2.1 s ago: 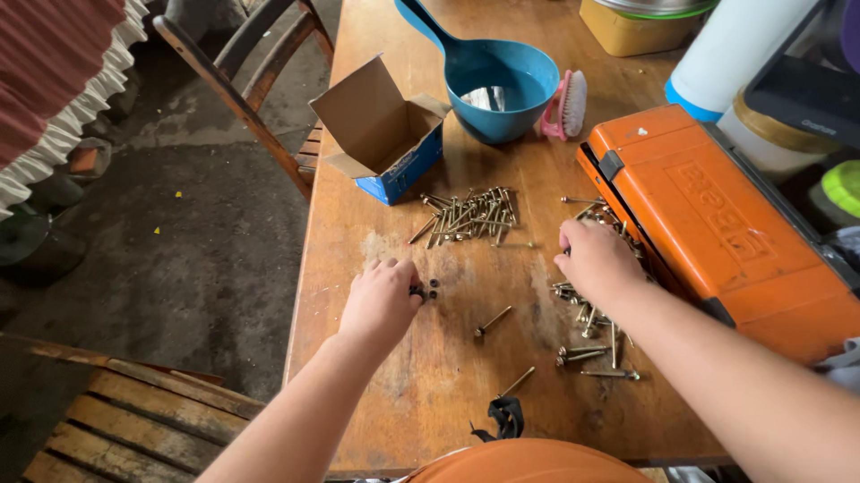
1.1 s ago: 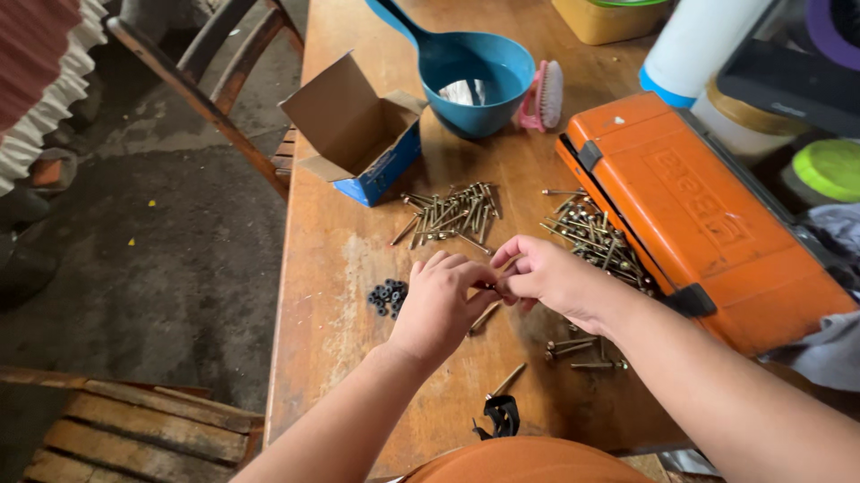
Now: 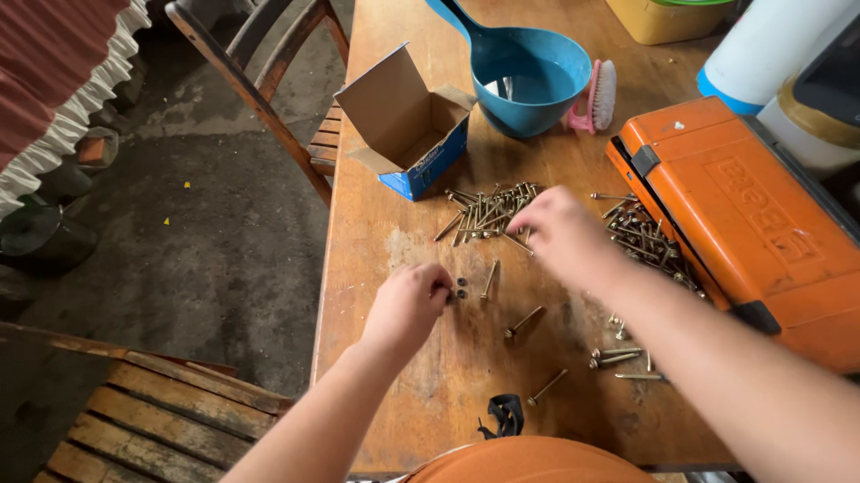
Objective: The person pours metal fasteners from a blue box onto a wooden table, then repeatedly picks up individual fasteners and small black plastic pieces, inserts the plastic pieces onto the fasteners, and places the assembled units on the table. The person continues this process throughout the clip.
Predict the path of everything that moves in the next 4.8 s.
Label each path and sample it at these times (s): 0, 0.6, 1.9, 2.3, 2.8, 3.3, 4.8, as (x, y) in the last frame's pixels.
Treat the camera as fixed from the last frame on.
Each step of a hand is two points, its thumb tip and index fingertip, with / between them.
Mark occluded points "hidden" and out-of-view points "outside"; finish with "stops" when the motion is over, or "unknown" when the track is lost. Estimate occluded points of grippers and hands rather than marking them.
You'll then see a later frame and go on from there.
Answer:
brass-colored hex-head screw: hidden hidden hidden hidden hidden (598, 256) (564, 291)
left hand: (444, 292)/(444, 288) (451, 296)/(453, 295) (551, 289)/(541, 282) (461, 293)/(454, 287) (490, 279)/(489, 262) (598, 267)/(590, 262) (557, 306)/(543, 290)
right hand: (533, 239)/(516, 229) (585, 235)/(574, 231) (583, 267)/(581, 269) (573, 230)/(582, 207) (638, 275)/(641, 274) (615, 250)/(605, 249) (580, 284)/(588, 278)

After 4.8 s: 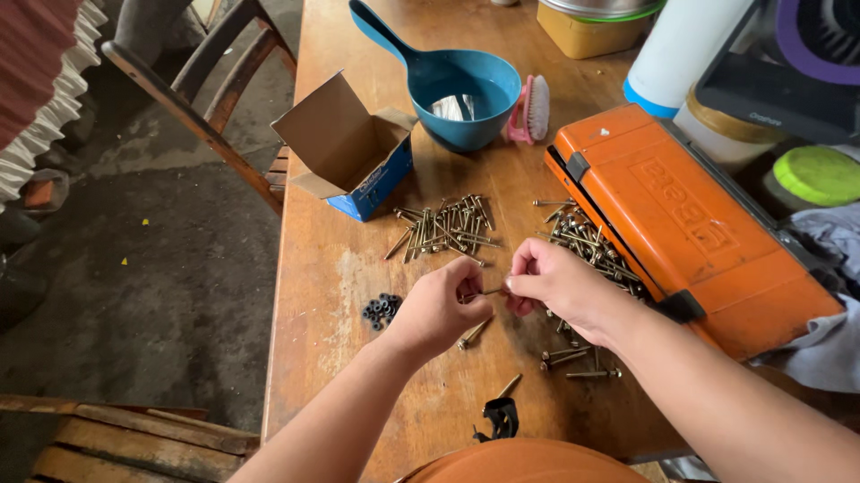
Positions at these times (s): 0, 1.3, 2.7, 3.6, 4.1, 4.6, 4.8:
brass-colored hex-head screw: (490, 291) (477, 241) (477, 241) hidden hidden hidden hidden
brass-colored hex-head screw: hidden (562, 210) (523, 283) (494, 246) stops
brass-colored hex-head screw: hidden hidden hidden hidden (526, 225) (517, 225) (511, 248)
left hand: (486, 306)/(473, 292) (393, 314)/(392, 296) (515, 292)/(508, 288) (422, 308)/(416, 292) (515, 226)/(517, 226) (510, 222)/(520, 223) (503, 234)/(513, 239)
right hand: (507, 283)/(514, 277) (576, 212)/(577, 207) (537, 277)/(541, 276) (554, 296)/(555, 291) (563, 244)/(558, 243) (532, 245)/(523, 259) (519, 246)/(513, 265)

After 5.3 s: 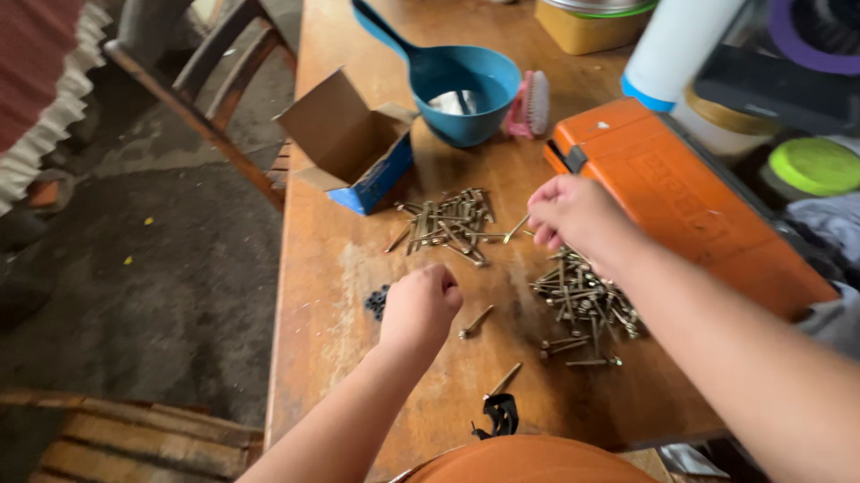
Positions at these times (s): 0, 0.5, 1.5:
brass-colored hex-head screw: (517, 227) (533, 207) (533, 207)
left hand: (455, 289)/(450, 290) (387, 303)/(385, 297) (553, 257)/(541, 248)
right hand: (531, 206)/(531, 207) (572, 269)/(569, 255) (551, 235)/(549, 242)

